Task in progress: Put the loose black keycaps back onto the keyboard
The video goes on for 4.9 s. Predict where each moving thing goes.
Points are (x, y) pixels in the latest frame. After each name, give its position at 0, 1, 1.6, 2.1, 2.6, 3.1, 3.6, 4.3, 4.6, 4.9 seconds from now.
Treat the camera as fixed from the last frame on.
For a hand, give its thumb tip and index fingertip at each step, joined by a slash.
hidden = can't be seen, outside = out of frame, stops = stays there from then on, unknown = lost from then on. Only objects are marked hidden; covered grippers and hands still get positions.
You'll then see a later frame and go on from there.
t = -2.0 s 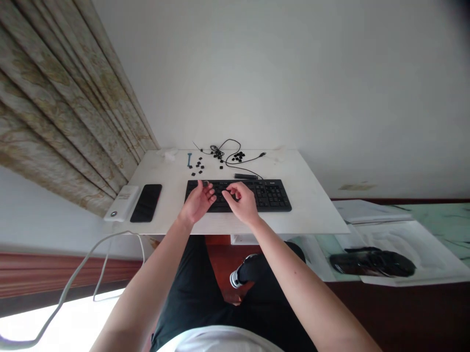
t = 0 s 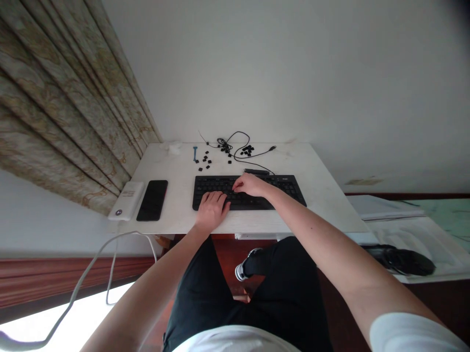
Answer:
black keycap: (210, 161) (210, 161) (211, 163) (211, 165) (218, 166) (227, 167) (234, 190) (257, 191) (260, 187) (245, 178)
left hand: (228, 204)/(228, 198) (224, 198)/(226, 196) (212, 169)/(212, 163) (211, 168)/(213, 163) (211, 165)/(211, 165) (226, 164)/(230, 169) (231, 186)/(237, 193) (232, 197)/(232, 196) (238, 201)/(238, 195) (238, 201)/(238, 193)
right hand: (234, 193)/(232, 193) (235, 197)/(238, 192) (256, 193)/(256, 197) (256, 191)/(257, 197) (257, 192)/(257, 197) (257, 192)/(257, 197) (243, 197)/(243, 187) (254, 191)/(258, 191) (258, 188)/(260, 188) (242, 182)/(242, 181)

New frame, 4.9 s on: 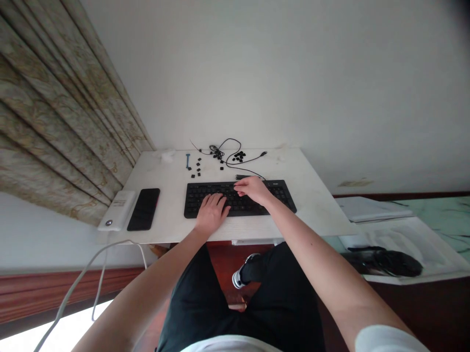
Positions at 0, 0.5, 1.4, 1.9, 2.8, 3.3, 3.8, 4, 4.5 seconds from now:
black keycap: (235, 185) (226, 188) (227, 191) hidden hidden hidden hidden hidden hidden
black keycap: (192, 176) (192, 176) (192, 176) (192, 176) (192, 174) (216, 196) (223, 208) (231, 204) (216, 199)
left hand: (229, 208)/(229, 200) (228, 208)/(229, 200) (228, 208)/(228, 200) (227, 207)/(228, 200) (193, 174)/(194, 174) (212, 192)/(224, 196) (221, 205)/(228, 210) (206, 205)/(208, 208) (190, 207)/(191, 208)
right hand: (233, 189)/(233, 188) (226, 190)/(226, 192) (226, 193)/(231, 183) (246, 193)/(247, 195) (248, 193)/(248, 196) (243, 194)/(243, 196) (221, 212)/(219, 208) (225, 207)/(234, 206) (211, 200)/(221, 201)

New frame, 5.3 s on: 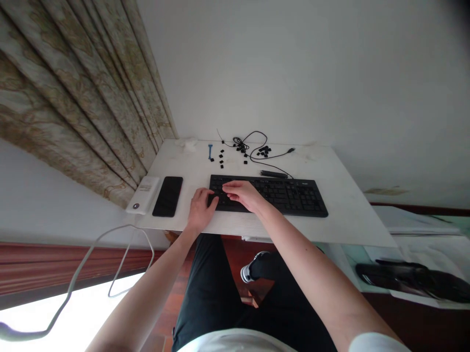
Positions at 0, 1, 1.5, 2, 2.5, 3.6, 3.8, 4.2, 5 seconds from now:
black keycap: (221, 161) (221, 161) (221, 161) (221, 161) (221, 161) (255, 183) (260, 191) (262, 193) (264, 177)
left hand: (215, 198)/(215, 196) (215, 201)/(215, 192) (215, 202)/(215, 191) (216, 200)/(214, 191) (224, 169)/(227, 165) (257, 184)/(255, 173) (261, 195)/(258, 179) (263, 199)/(260, 182) (252, 207)/(251, 198)
right hand: (221, 190)/(223, 188) (221, 195)/(223, 191) (221, 195)/(225, 194) (269, 192)/(272, 203) (266, 194)/(268, 202) (268, 195)/(267, 198) (263, 199)/(263, 194) (264, 198)/(261, 195) (264, 180)/(262, 181)

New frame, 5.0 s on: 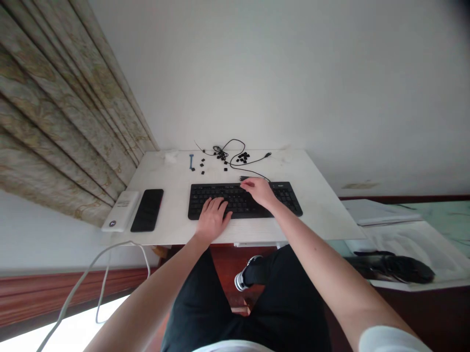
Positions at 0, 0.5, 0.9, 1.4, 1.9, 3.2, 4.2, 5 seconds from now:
black keycap: (203, 172) (203, 172) (203, 172) (203, 172) (203, 172) (203, 172) hidden (228, 198)
left hand: (229, 213)/(228, 205) (229, 213)/(228, 204) (230, 214)/(229, 206) (229, 213)/(229, 204) (230, 213)/(229, 204) (230, 213)/(229, 204) (207, 175)/(209, 177) (226, 193)/(230, 195)
right hand: (240, 186)/(239, 187) (235, 188)/(235, 188) (235, 189)/(235, 186) (235, 188)/(235, 187) (234, 189)/(235, 187) (248, 188)/(245, 189) (250, 195)/(249, 197) (253, 196)/(249, 197)

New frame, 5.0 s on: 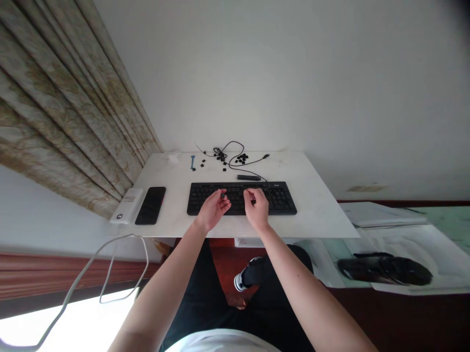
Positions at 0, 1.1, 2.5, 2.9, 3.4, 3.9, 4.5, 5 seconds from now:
black keycap: (223, 194) (244, 199) (216, 185) (216, 186) hidden hidden hidden hidden
black keycap: (195, 169) (195, 169) (195, 169) (195, 169) (195, 169) (195, 168) (195, 171) (224, 184)
left hand: (221, 189)/(225, 191) (209, 206)/(210, 202) (209, 207)/(208, 199) (209, 207)/(207, 199) (203, 200)/(200, 192) (194, 172)/(197, 168) (196, 175)/(196, 176) (221, 182)/(221, 184)
right hand: (246, 192)/(243, 193) (241, 199)/(243, 201) (214, 189)/(217, 183) (217, 188)/(218, 185) (241, 195)/(241, 197) (237, 199)/(239, 201) stops

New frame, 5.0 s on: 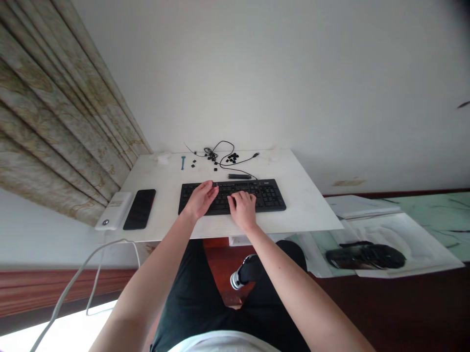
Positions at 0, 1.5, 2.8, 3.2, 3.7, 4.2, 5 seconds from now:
black keycap: (215, 185) (257, 201) (233, 196) (233, 197) (233, 197) (234, 198) hidden
left hand: (212, 183)/(211, 184) (205, 205)/(206, 202) (212, 210)/(213, 203) (213, 209)/(213, 202) (213, 210)/(213, 202) (213, 210)/(214, 202) (211, 202)/(213, 196)
right hand: (230, 198)/(231, 201) (256, 202)/(257, 201) (229, 200)/(234, 195) (230, 200)/(234, 197) (229, 201)/(235, 195) (230, 204)/(236, 197) (242, 192)/(245, 201)

